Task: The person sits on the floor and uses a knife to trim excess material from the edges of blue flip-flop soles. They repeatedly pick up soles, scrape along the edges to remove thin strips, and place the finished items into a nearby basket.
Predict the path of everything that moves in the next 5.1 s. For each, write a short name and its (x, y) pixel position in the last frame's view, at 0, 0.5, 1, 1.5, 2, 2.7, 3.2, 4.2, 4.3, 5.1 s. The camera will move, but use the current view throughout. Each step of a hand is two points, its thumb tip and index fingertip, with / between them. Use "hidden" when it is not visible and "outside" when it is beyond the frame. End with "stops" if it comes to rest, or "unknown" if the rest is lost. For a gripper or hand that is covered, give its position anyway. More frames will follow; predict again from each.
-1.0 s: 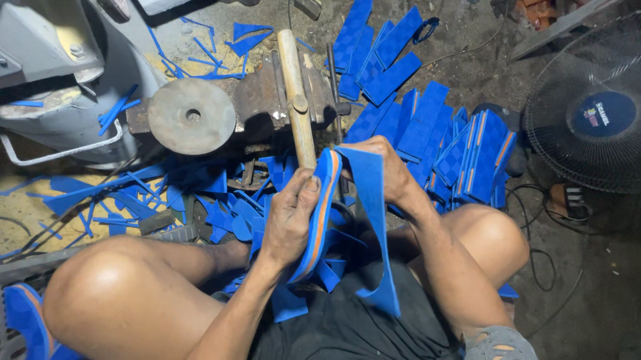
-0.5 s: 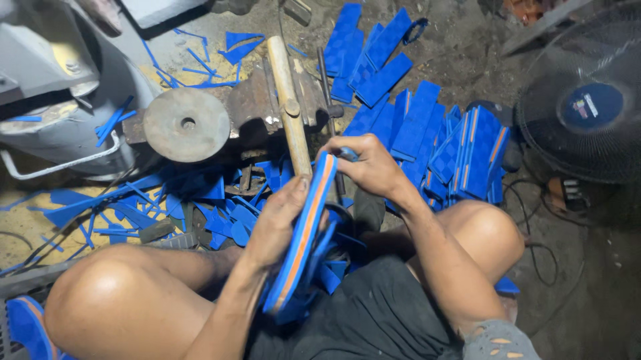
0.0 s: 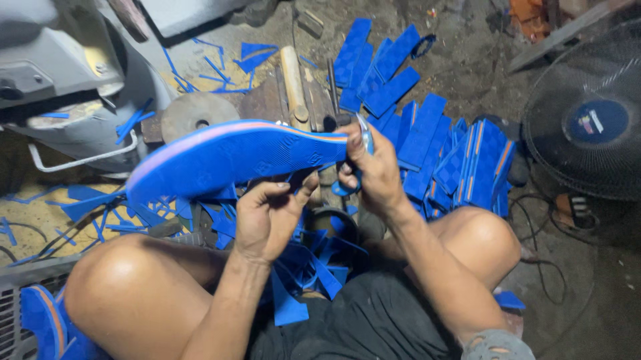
blue flip-flop sole with orange stripe: (238, 155) (232, 140) (240, 147) (278, 166) (289, 157) (306, 171) (306, 169) (309, 167) (311, 165) (335, 153)
blue-handled knife: (365, 145) (303, 222) (303, 225) (309, 186) (346, 173) (345, 158) (339, 154) (338, 158) (337, 156) (358, 205)
left hand: (280, 176)/(297, 155) (207, 139)/(234, 144) (221, 145)/(247, 145) (261, 162)/(283, 160) (282, 164)/(291, 150) (301, 193)/(292, 185) (300, 192)/(296, 187) (304, 194)/(299, 185) (306, 193)/(306, 185) (318, 197)/(315, 177)
right hand: (356, 138)/(336, 142) (303, 227)/(293, 204) (310, 224)/(306, 213) (302, 188)/(316, 181) (327, 171)/(347, 169) (333, 148)/(338, 144) (328, 147)/(330, 140) (323, 156)/(316, 153) (320, 153)/(312, 153) (332, 177)/(328, 191)

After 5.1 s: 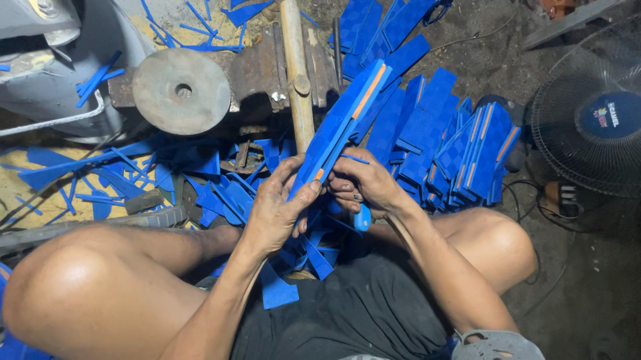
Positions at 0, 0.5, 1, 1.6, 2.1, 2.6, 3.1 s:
blue flip-flop sole with orange stripe: (339, 135) (336, 115) (340, 121) (324, 138) (306, 152) (270, 110) (291, 156)
blue-handled knife: (360, 195) (374, 187) (342, 188) (367, 166) (391, 144) (394, 167) (341, 186)
left hand: (317, 185)/(313, 161) (319, 174)/(307, 141) (321, 179)/(311, 145) (308, 184)/(309, 169) (279, 201)/(273, 177) (233, 160)/(250, 119) (271, 155)/(284, 148)
right hand: (333, 162)/(327, 177) (361, 158)/(353, 172) (335, 184)/(338, 165) (321, 177)/(327, 169) (362, 148)/(398, 87) (358, 168)/(373, 149) (340, 193)/(344, 183)

